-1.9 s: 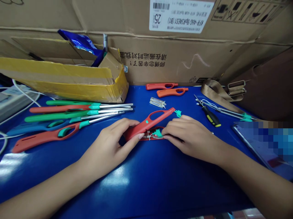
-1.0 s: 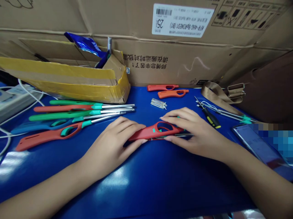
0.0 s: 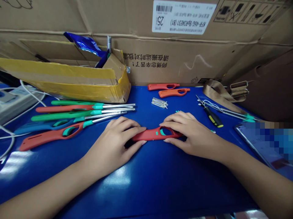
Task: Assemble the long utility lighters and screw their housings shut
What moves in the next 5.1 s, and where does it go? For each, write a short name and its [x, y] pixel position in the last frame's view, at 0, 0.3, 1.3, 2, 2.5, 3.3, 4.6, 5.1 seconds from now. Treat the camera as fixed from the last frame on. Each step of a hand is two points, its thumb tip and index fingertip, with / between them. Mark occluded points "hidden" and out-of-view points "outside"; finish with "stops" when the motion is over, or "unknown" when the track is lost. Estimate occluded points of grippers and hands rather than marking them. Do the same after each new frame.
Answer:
red long utility lighter: [156, 135] [156, 136] [155, 136] [156, 137] [155, 136] [158, 140] [153, 140] [145, 127]
left hand: [143, 140]/[147, 130] [144, 141]/[147, 132] [143, 141]/[146, 132] [143, 142]/[146, 134] [142, 142]/[147, 133] [149, 139]/[155, 139] [143, 148]/[150, 139] [131, 134]/[133, 131]
right hand: [166, 139]/[159, 129] [166, 139]/[159, 129] [165, 139]/[158, 129] [165, 139]/[158, 129] [166, 138]/[162, 132] [169, 145]/[160, 131] [165, 142]/[164, 139] [191, 121]/[192, 118]

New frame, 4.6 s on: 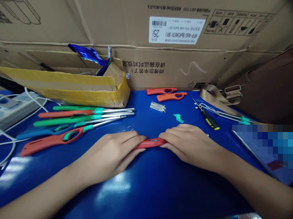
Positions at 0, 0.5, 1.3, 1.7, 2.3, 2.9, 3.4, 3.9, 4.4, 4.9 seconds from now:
red long utility lighter: [152, 143] [143, 131] [152, 141] [148, 144] [154, 144] [155, 144] [161, 146] [161, 150] [168, 148] [172, 147]
black and yellow screwdriver: [206, 117] [206, 117] [206, 117] [206, 117] [206, 117] [206, 117] [203, 108] [164, 133] [175, 121] [186, 126]
tiny silver screw: hidden hidden hidden hidden hidden hidden hidden [130, 130] [135, 118] [148, 150]
left hand: [142, 151]/[149, 143] [130, 138]/[132, 135] [144, 149]/[142, 152] [149, 149]/[141, 162] [147, 151]/[152, 142] [141, 150]/[147, 141] [142, 154]/[149, 145] [147, 161]/[155, 154] [149, 159]/[156, 150] [153, 154]/[156, 147]
right hand: [163, 146]/[162, 142] [188, 124]/[189, 122] [171, 141]/[171, 140] [172, 141]/[172, 143] [172, 140]/[176, 141] [181, 132]/[190, 134] [201, 112]/[203, 110] [165, 134]/[165, 134] [177, 120]/[175, 120] [194, 106]/[187, 118]

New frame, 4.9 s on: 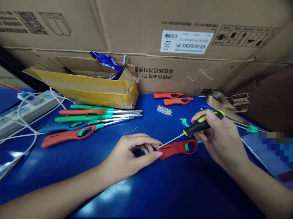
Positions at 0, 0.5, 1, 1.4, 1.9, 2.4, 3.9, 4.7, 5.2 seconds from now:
red long utility lighter: [179, 148] [179, 148] [179, 148] [179, 148] [176, 149] [176, 149] [173, 150] stops
black and yellow screwdriver: [195, 128] [194, 130] [193, 135] [190, 149] [203, 142] [201, 142] [198, 143] [194, 147] [201, 143]
tiny silver screw: [157, 149] [157, 151] [155, 152] [154, 152] [164, 153] [164, 151] hidden hidden hidden
left hand: [161, 154]/[163, 147] [160, 154]/[160, 155] [156, 153]/[158, 155] [152, 154]/[155, 155] [159, 162]/[164, 146] [159, 161]/[166, 147] [162, 159]/[169, 148] stops
right hand: [202, 110]/[194, 121] [202, 112]/[194, 121] [200, 124]/[194, 128] [188, 163]/[181, 151] [202, 141]/[194, 140] [198, 144]/[194, 141] [182, 152]/[209, 119] [180, 152]/[178, 139] unknown

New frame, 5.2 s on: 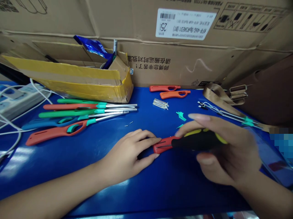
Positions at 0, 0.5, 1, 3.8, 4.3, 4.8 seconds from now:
black and yellow screwdriver: [190, 140] [191, 136] [187, 137] [186, 141] [182, 142] hidden

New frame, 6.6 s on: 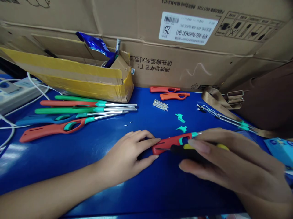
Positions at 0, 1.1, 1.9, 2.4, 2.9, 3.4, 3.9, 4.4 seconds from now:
red long utility lighter: [171, 144] [167, 145] [163, 146] stops
black and yellow screwdriver: [187, 150] [184, 149] [182, 139] [182, 144] [184, 150] [183, 142] [185, 136] [183, 148]
right hand: [189, 151]/[184, 145] [188, 152]/[178, 138] [190, 149]/[187, 122] [183, 151]/[187, 130] [175, 161]/[173, 138] [184, 153]/[183, 120] [195, 142]/[191, 105] [182, 156]/[175, 143]

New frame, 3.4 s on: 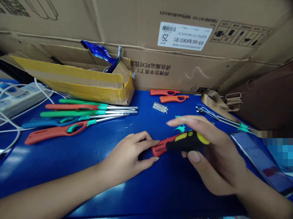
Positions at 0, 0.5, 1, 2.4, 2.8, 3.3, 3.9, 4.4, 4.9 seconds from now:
red long utility lighter: [163, 147] [164, 147] [164, 147] [166, 146] [167, 148] [182, 146] [93, 107] [91, 105] [71, 104]
black and yellow screwdriver: [181, 142] [182, 136] [180, 148] [195, 131] [227, 98] [204, 116] [206, 115] [219, 126] [219, 126]
orange lighter housing half: [174, 99] [174, 99] [174, 99] [174, 99] [174, 99] [174, 99] [174, 99] [184, 94] [184, 100]
left hand: [157, 157]/[163, 145] [157, 158]/[163, 145] [157, 158]/[162, 146] [149, 156]/[158, 144] [151, 164]/[163, 147] [175, 153]/[182, 141] [93, 108]/[104, 106] [99, 107]/[97, 104] [113, 124]/[117, 111]
right hand: [183, 153]/[180, 121] [192, 142]/[187, 108] [180, 156]/[172, 143] [186, 136]/[191, 110] [221, 102]/[238, 104] [208, 123]/[203, 119] [211, 121]/[207, 119] [189, 110]/[181, 101] [184, 108]/[182, 108]

